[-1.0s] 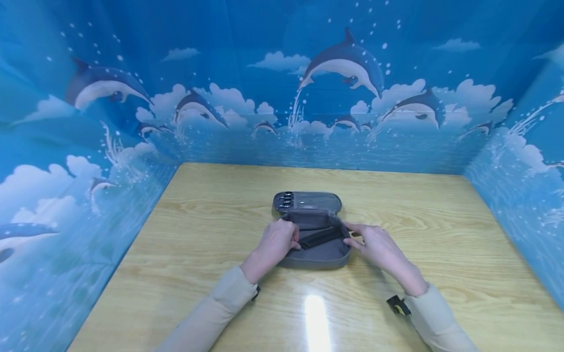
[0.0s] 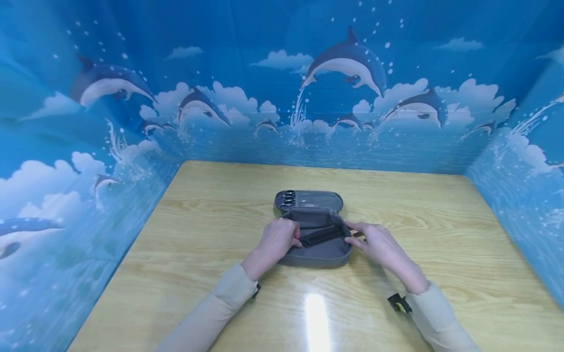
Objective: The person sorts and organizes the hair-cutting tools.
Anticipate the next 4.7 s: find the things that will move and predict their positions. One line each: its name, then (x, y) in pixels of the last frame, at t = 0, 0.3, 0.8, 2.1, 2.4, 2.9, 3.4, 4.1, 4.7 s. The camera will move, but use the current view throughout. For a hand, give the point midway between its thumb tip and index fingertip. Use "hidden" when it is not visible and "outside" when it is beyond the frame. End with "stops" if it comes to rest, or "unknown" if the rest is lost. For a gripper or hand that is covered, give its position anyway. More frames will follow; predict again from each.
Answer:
gray zippered tool case: (313, 232) (313, 232) (309, 231) (310, 222) (310, 220) (310, 219) (311, 220) (310, 223) (311, 230)
left hand: (299, 242) (294, 217) (276, 198) (282, 192) (283, 191) (283, 191) (284, 194) (285, 199) (287, 209)
right hand: (345, 230) (346, 225) (348, 203) (341, 193) (341, 188) (341, 180) (337, 182) (339, 187) (341, 202)

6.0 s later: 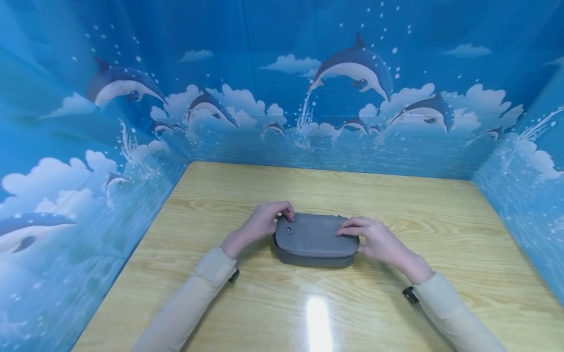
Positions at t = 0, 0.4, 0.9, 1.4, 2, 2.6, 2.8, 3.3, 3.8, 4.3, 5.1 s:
left hand: (281, 220) (284, 223) (290, 226) (328, 232) (336, 242) unknown
right hand: (347, 239) (346, 240) (342, 235) (343, 213) (344, 219) (348, 220) (351, 220) (358, 224) (363, 231) (365, 236) (366, 253)

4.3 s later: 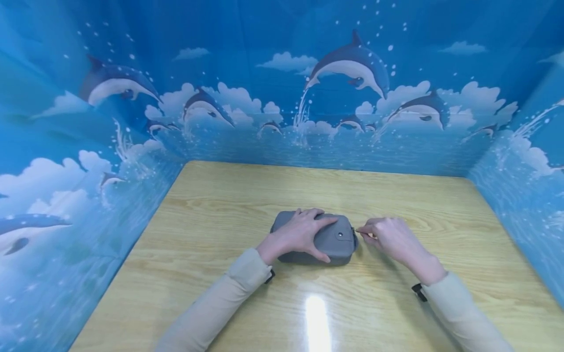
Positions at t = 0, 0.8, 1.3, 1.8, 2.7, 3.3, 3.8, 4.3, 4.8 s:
right hand: (362, 234) (363, 251) (362, 256) (357, 261) (341, 266) (344, 267) (343, 262) (345, 252) (338, 255)

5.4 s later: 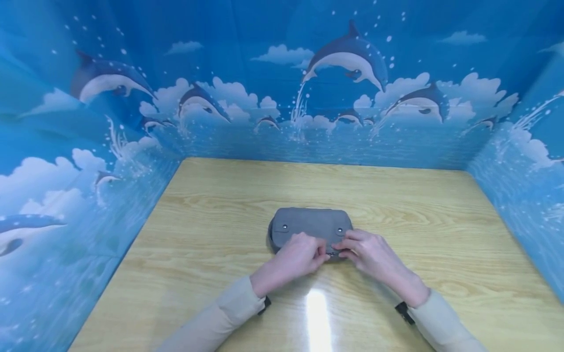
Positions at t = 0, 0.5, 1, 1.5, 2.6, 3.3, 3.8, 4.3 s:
left hand: (326, 260) (319, 261) (309, 261) (299, 260) (284, 258) (272, 255) (265, 248) (265, 251)
right hand: (337, 252) (337, 253) (337, 253) (337, 253) (336, 254) (336, 254) (336, 253) (316, 251)

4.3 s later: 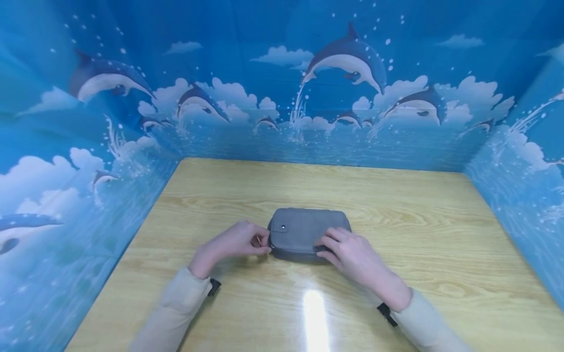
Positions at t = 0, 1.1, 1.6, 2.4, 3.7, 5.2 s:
left hand: (263, 251) (268, 244) (268, 241) (264, 228) (270, 210) (291, 201)
right hand: (315, 251) (275, 248) (275, 248) (274, 250) (276, 251) (265, 278)

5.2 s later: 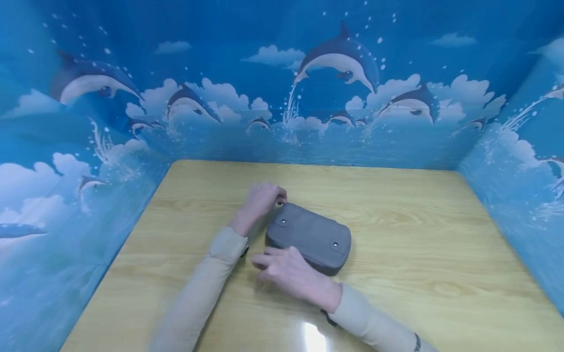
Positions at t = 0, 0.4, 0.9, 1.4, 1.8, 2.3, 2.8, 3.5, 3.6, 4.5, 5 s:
right hand: (258, 282) (286, 239) (284, 200) (284, 202) (293, 200) (293, 203) (289, 204) stops

